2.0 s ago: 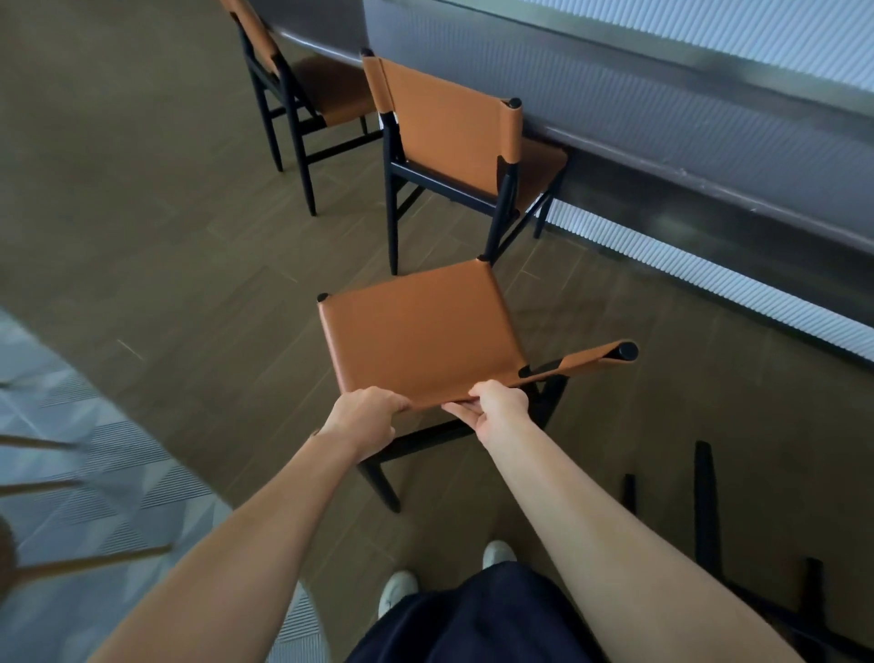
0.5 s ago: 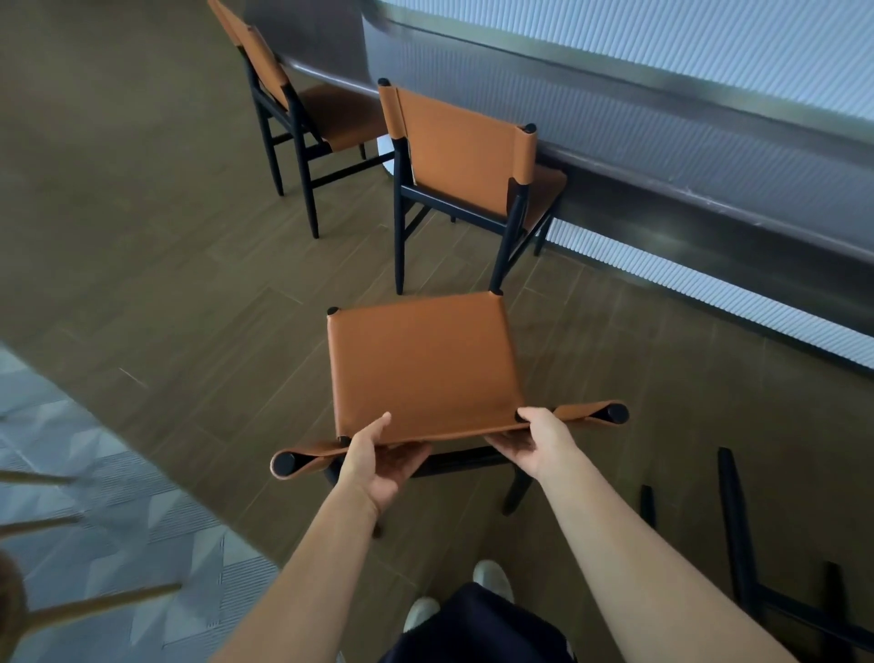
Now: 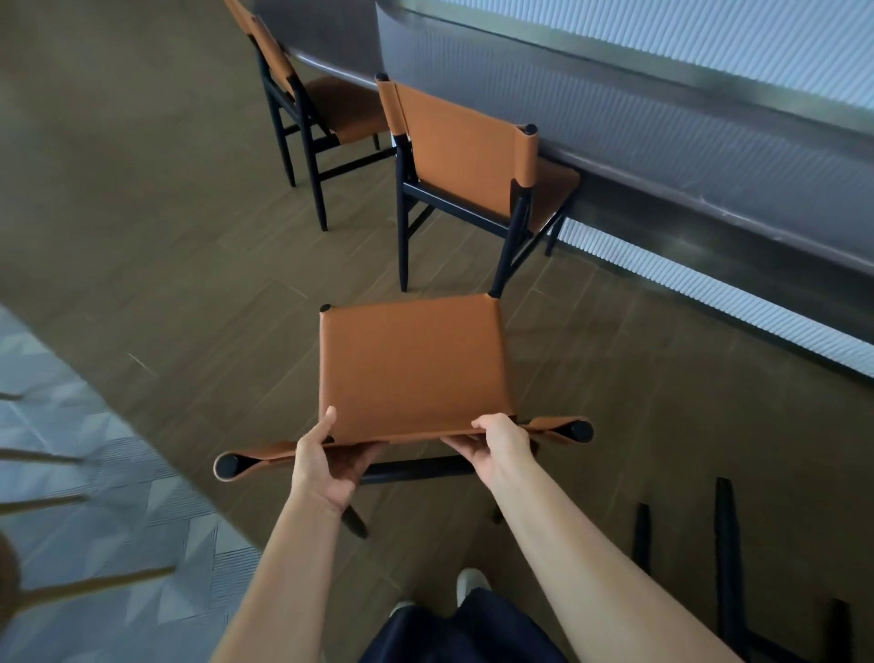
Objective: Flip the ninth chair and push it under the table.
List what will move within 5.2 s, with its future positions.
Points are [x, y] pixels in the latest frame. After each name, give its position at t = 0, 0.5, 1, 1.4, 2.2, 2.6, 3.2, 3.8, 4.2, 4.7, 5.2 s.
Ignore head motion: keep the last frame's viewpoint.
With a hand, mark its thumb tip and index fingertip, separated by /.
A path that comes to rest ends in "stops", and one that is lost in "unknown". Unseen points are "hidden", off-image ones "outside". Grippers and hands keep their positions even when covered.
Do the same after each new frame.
orange leather chair with black frame: [412, 407] [413, 360] [400, 348] [404, 364] [546, 393] [593, 379] [653, 301] [657, 286] [648, 291] [649, 285] [665, 250]
left hand: [342, 406]/[356, 419] [350, 347]/[363, 351] [355, 332]/[364, 337] [352, 375]/[359, 361] [502, 380]/[511, 368] [554, 349]/[564, 340] [623, 235]/[627, 242] [636, 216]/[642, 217] [623, 236]/[631, 231] [608, 270]/[609, 268] [630, 247]/[636, 239]
right hand: [466, 430]/[475, 412] [459, 341]/[468, 330] [460, 331]/[463, 322] [474, 367]/[484, 348] [635, 435]/[644, 425] [673, 413]/[688, 404] [741, 293]/[743, 292] [750, 269]/[751, 270] [741, 293]/[748, 290] [712, 327]/[718, 319] [723, 283]/[727, 284]

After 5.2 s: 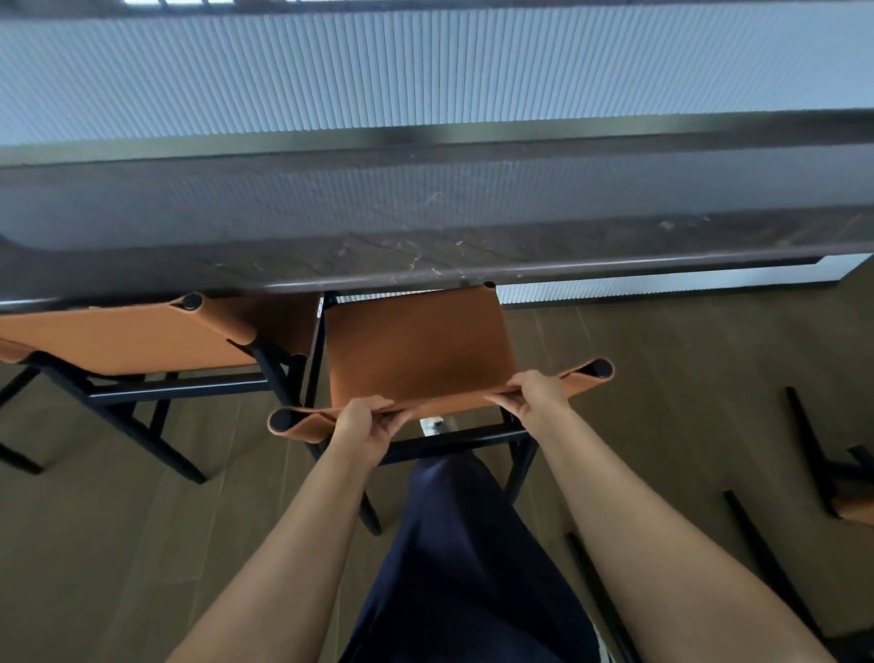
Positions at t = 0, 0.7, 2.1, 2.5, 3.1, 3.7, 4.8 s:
orange leather chair with black frame: [430, 383] [429, 378] [419, 361] [418, 369] [415, 368] [411, 370] [461, 367]
left hand: [392, 407]/[393, 393] [374, 312]/[374, 308] [365, 295]/[370, 289] [364, 303]/[368, 301] [364, 306]/[366, 305] [362, 307]/[363, 311] [426, 297]/[428, 301]
right hand: [506, 388]/[509, 377] [487, 302]/[496, 302] [459, 287]/[466, 279] [459, 293]/[469, 292] [459, 297]/[464, 295] [458, 296]/[464, 293] [520, 293]/[528, 284]

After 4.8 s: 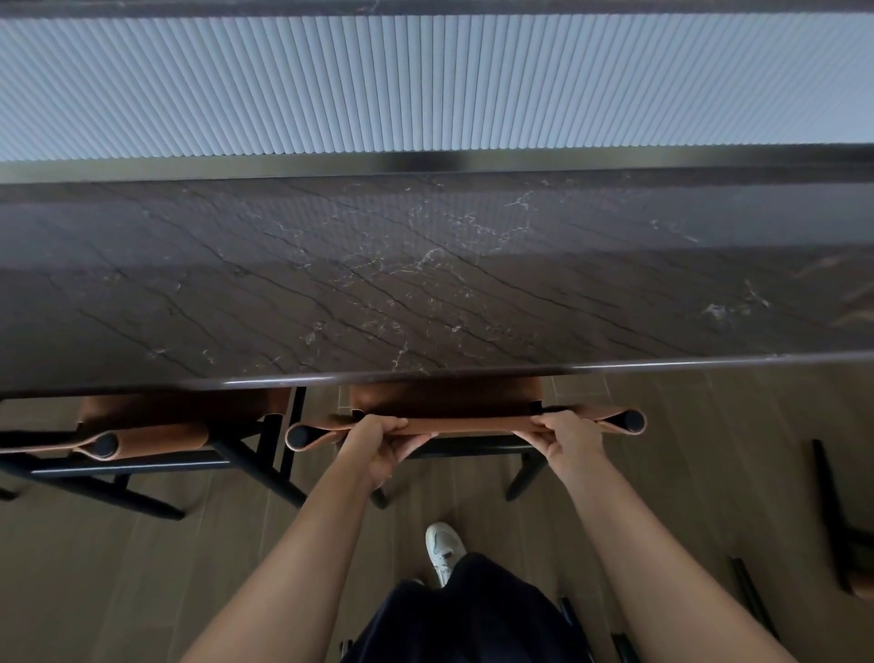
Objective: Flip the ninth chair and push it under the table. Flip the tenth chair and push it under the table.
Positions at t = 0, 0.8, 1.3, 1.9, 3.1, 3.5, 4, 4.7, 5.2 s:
orange leather chair with black frame: [457, 421] [457, 424] [452, 421] [482, 419] stops
orange leather chair with black frame: [754, 601] [754, 601] [754, 601] [754, 601] [754, 601] [754, 601] [754, 601] [754, 601] outside
left hand: [410, 428]/[413, 423] [410, 424]/[411, 418] [412, 416]/[418, 419] [488, 486]/[516, 482] outside unknown
right hand: [528, 425]/[539, 411] [530, 422]/[549, 416] [531, 417]/[532, 417] [634, 575]/[623, 544] unknown

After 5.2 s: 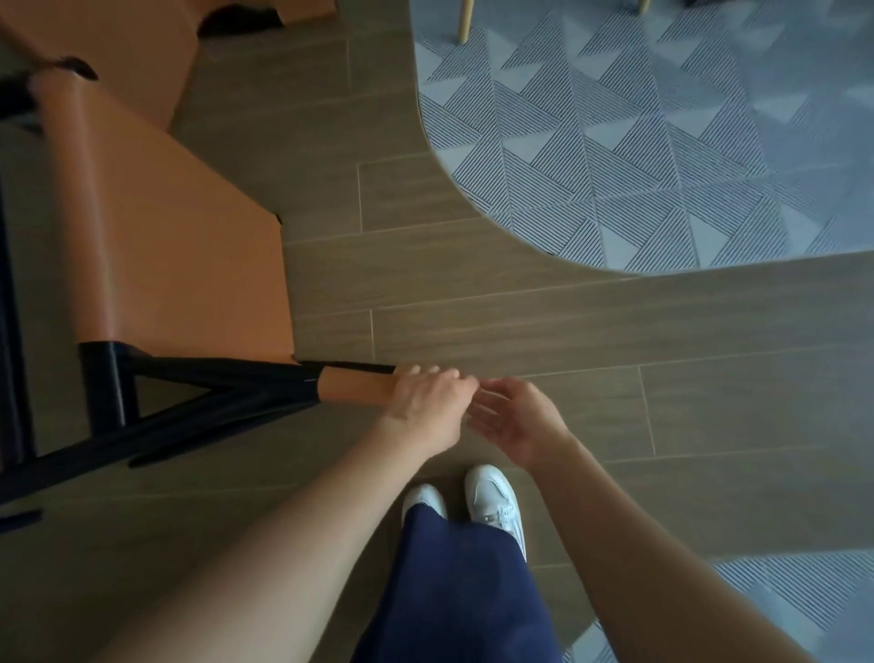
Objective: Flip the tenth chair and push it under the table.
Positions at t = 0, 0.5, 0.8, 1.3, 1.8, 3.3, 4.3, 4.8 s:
orange leather chair with black frame: [191, 294] [192, 298] [192, 294] [163, 286] [76, 288] outside outside outside
left hand: [447, 407]/[470, 384] [447, 401]/[448, 377] [451, 400]/[446, 380] [408, 407]/[398, 400] [160, 439]/[183, 421] unknown
right hand: [486, 389]/[476, 386] [478, 398]/[466, 399] [470, 400]/[463, 399] [439, 393]/[433, 398] [322, 375]/[314, 376] outside outside outside

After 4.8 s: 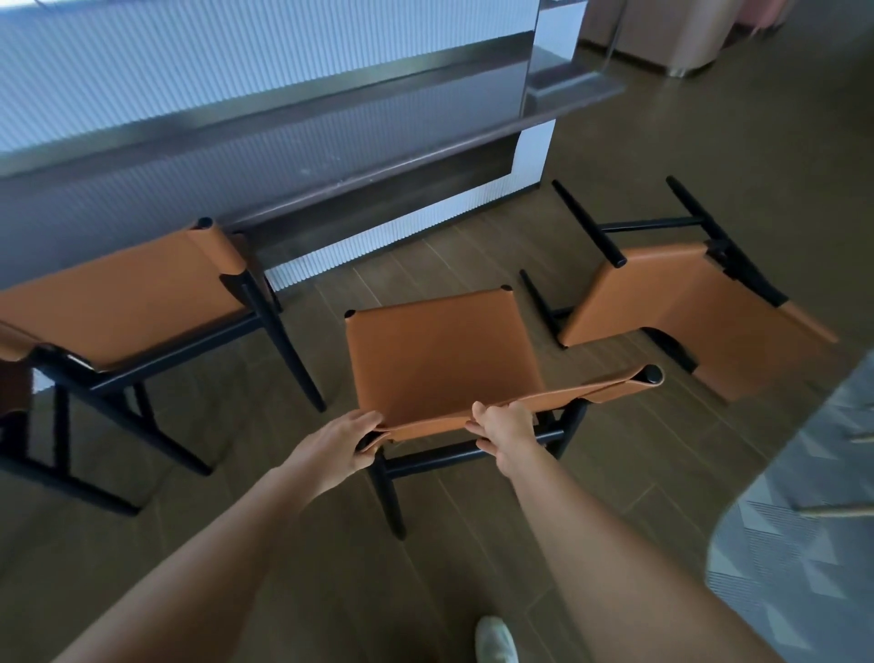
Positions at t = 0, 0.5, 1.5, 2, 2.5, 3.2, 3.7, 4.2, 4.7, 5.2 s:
orange leather chair with black frame: [457, 390] [482, 389] [485, 380] [474, 358] [456, 298] [443, 240] [445, 217] [434, 203] [427, 187] [424, 170]
left hand: [373, 451]/[386, 428] [391, 439]/[395, 433] [426, 403]/[428, 412] [423, 360]/[418, 375] [408, 278]/[405, 290] [391, 202]/[396, 206] [382, 174]/[389, 195] [380, 165]/[387, 174] [374, 144]/[381, 149] [374, 135]/[384, 140]
right hand: [477, 410]/[496, 406] [479, 408]/[491, 419] [529, 386]/[530, 384] [511, 358]/[513, 354] [497, 276]/[497, 269] [477, 200]/[474, 196] [466, 172]/[464, 175] [460, 165]/[458, 167] [453, 146]/[450, 146] [450, 136]/[447, 131]

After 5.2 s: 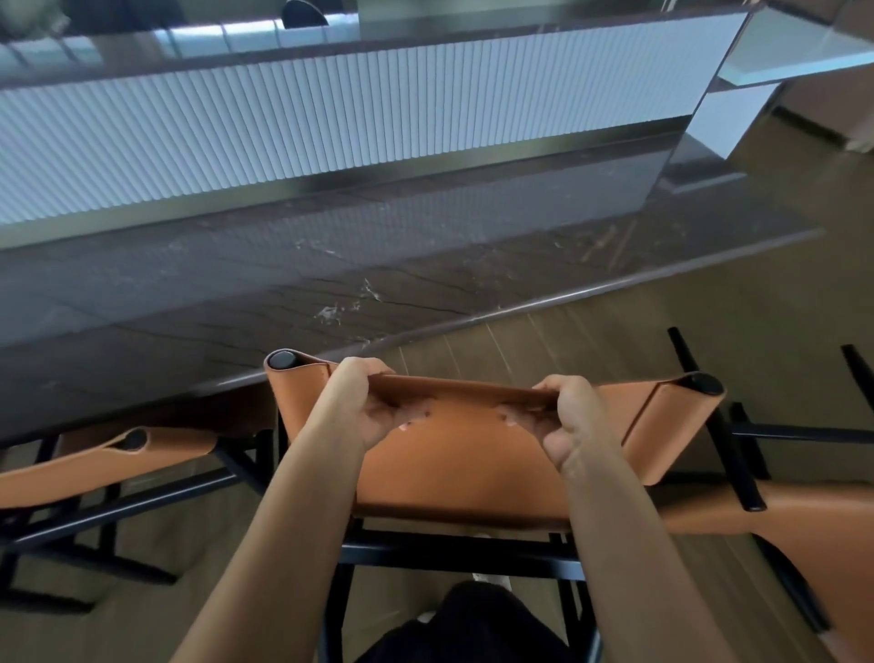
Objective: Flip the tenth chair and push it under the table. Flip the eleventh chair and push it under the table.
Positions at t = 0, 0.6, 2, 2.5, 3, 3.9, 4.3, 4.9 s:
orange leather chair with black frame: [464, 465] [487, 356] [483, 382] [478, 386] [477, 358] [492, 357] [481, 372] [481, 372]
left hand: [396, 382]/[410, 393] [418, 295]/[424, 285] [426, 358]/[435, 381] [439, 406]/[444, 403] [441, 363]/[448, 361] [448, 357]/[449, 364] [487, 359]/[498, 355] [578, 391]/[591, 393]
right hand: [527, 396]/[524, 387] [540, 293]/[544, 284] [539, 362]/[551, 348] [531, 387]/[534, 377] [528, 342]/[530, 330] [558, 332]/[552, 338] [603, 337]/[587, 338] [747, 468]/[726, 453]

